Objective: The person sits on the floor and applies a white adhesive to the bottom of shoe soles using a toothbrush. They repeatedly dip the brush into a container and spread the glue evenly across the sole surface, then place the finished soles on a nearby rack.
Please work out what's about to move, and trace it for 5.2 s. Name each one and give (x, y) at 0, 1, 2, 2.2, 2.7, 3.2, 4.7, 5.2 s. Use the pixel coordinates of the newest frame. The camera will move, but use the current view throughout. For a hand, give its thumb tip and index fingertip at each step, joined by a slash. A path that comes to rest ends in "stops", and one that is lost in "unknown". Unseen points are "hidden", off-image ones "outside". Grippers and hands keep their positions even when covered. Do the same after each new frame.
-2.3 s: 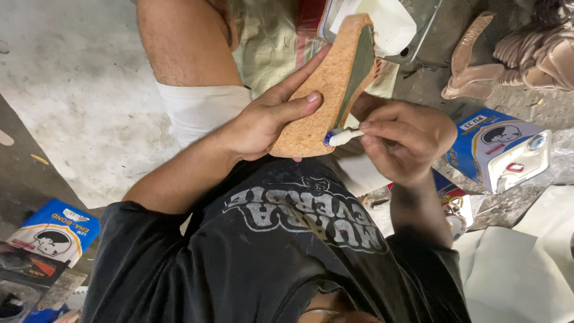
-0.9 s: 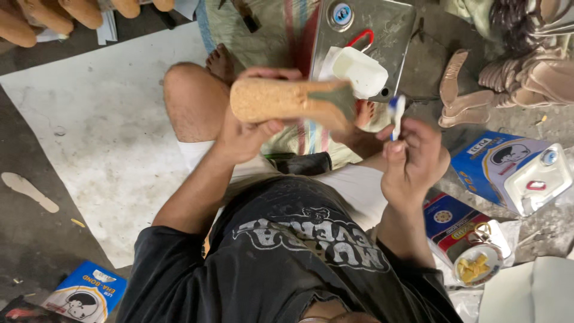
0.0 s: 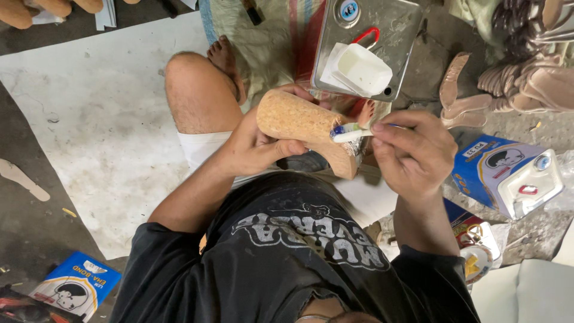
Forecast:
blue and white toothbrush: (366, 133) (374, 127) (324, 141) (367, 110) (407, 73) (343, 135) (333, 147) (458, 110)
cork wedge sole with green underside: (307, 126) (321, 131) (292, 93) (285, 95) (282, 99) (297, 86) (320, 108) (326, 129)
left hand: (300, 150)/(306, 94) (286, 106)/(308, 97) (248, 54)/(298, 46) (252, 55)/(294, 56) (265, 85)/(296, 92) (286, 91)/(285, 55) (303, 94)/(334, 104) (306, 96)/(345, 131)
right hand: (375, 132)/(382, 128) (384, 127)/(383, 117) (332, 141)/(331, 135) (366, 112)/(369, 103) (383, 69)/(380, 64) (345, 138)/(346, 126) (348, 138)/(339, 139) (405, 139)/(422, 72)

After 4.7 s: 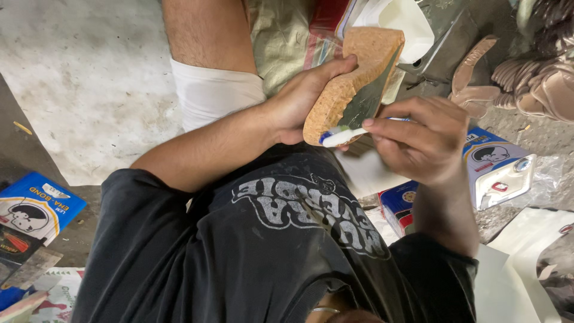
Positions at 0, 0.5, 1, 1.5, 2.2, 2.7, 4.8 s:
blue and white toothbrush: (363, 131) (519, 124) (453, 113) (434, 90) (412, 87) (399, 102) outside
cork wedge sole with green underside: (357, 83) (364, 109) (399, 18) (361, 42) (364, 73) (358, 81) hidden
left hand: (347, 60)/(371, 82) (353, 63)/(383, 117) outside (308, 23)/outside (326, 63)/(384, 23) (320, 35)/outside outside
right hand: (382, 126)/(373, 125) (446, 141)/(491, 70) (412, 97)/(437, 73) (436, 100)/(452, 84) (417, 91)/(426, 81) (411, 97)/(417, 86) outside

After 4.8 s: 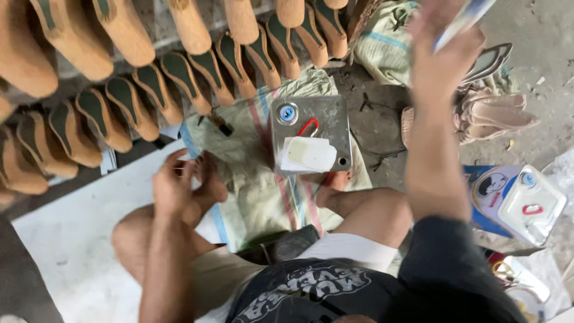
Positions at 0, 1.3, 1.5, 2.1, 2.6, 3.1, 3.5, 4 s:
blue and white toothbrush: (462, 22) (433, 147) (421, 135) (428, 109) (337, 134) (316, 172) (333, 177) (367, 162)
cork wedge sole with green underside: hidden hidden hidden (224, 298) (231, 264) (242, 211) (298, 230) (285, 230)
left hand: (190, 165)/(185, 155) (173, 305)/(167, 302) (217, 300)/(207, 289) (233, 319)/(227, 304) (151, 246)/(157, 230) (244, 232)/(249, 219) (281, 243)/(291, 237) (264, 207)/(294, 209)
right hand: (398, 41)/(410, 41) (376, 115)/(376, 120) (367, 113)/(368, 119) (417, 108)/(418, 110) (329, 138)/(333, 132) (311, 178)/(308, 166) (320, 194)/(309, 186) (361, 163)/(360, 153)

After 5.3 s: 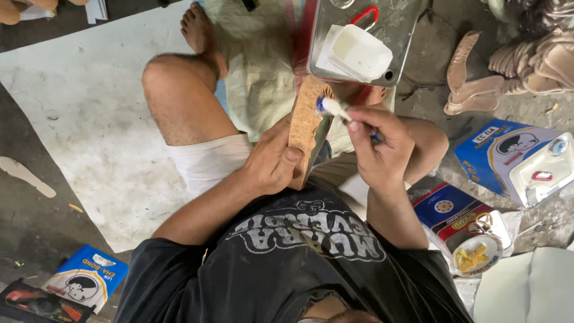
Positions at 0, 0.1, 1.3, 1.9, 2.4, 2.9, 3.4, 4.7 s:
blue and white toothbrush: (352, 120) (348, 119) (331, 145) (391, 27) (384, 98) (355, 101) (346, 130) (400, 41)
cork wedge sole with green underside: (308, 130) (304, 129) (303, 133) (284, 131) (297, 110) (316, 121) (311, 110) (290, 76)
left hand: (293, 151)/(310, 111) (289, 150)/(308, 110) (272, 118)/(312, 125) (269, 105)/(299, 119) (274, 97)/(299, 102) (300, 117)/(323, 108) (293, 104)/(318, 94) (282, 116)/(259, 75)
right hand: (351, 124)/(353, 115) (348, 122)/(349, 115) (340, 142)/(338, 140) (380, 25)/(374, 16) (388, 100)/(386, 90) (358, 103)/(360, 95) (351, 128)/(351, 125) (402, 53)/(402, 41)

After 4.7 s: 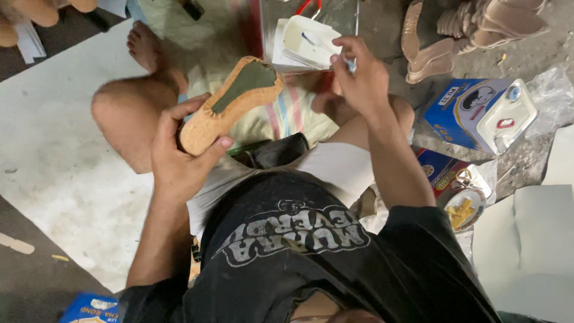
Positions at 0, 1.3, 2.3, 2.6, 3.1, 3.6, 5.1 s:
blue and white toothbrush: (330, 52) (303, 126) (294, 142) (298, 132) (302, 137) (325, 109) outside
cork wedge sole with green underside: (231, 103) (251, 100) (259, 114) (261, 129) (257, 136) (210, 87) (197, 119)
left hand: (233, 141)/(201, 108) (254, 143)/(236, 121) (262, 159)/(246, 132) (264, 161)/(248, 133) (264, 164)/(248, 134) (184, 63)/(189, 37) (170, 79)/(212, 88)
right hand: (334, 62)/(332, 52) (308, 132)/(305, 120) (299, 141)/(297, 137) (303, 132)/(301, 128) (316, 130)/(311, 127) (327, 120)/(324, 102) outside

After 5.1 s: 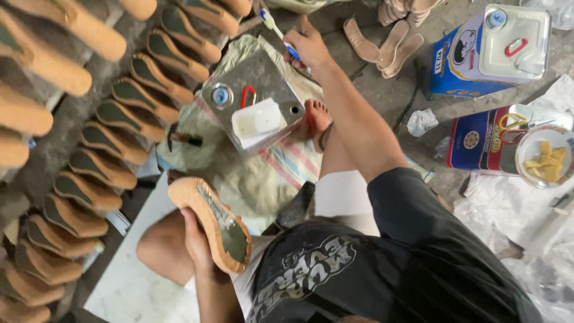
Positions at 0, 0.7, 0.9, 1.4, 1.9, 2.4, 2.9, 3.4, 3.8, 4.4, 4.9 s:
blue and white toothbrush: (283, 38) (285, 42) (286, 43) (290, 35) (296, 60) (265, 191) (265, 202) (272, 223) (285, 109) (285, 151) (271, 194)
cork wedge sole with green underside: (213, 224) (220, 217) (223, 219) (231, 214) (239, 214) (239, 222) (238, 227) (229, 220) (247, 216) (229, 211) (235, 211)
left hand: (181, 211)/(213, 196) (193, 200)/(219, 189) (197, 200)/(224, 190) (201, 196)/(231, 188) (209, 206)/(235, 190) (216, 227)/(229, 201) (214, 230)/(229, 204) (201, 225)/(212, 200) (230, 217)/(252, 199) (215, 218)/(228, 197) (231, 226)/(225, 201)
right hand: (285, 35)/(298, 15) (293, 45)/(311, 26) (293, 43)/(312, 24) (296, 35)/(314, 15) (290, 56)/(291, 43) (268, 191)/(263, 186) (268, 198)/(262, 195) (274, 219)/(268, 216) (274, 116)/(269, 114) (290, 153)/(286, 150) (275, 196)/(270, 191)

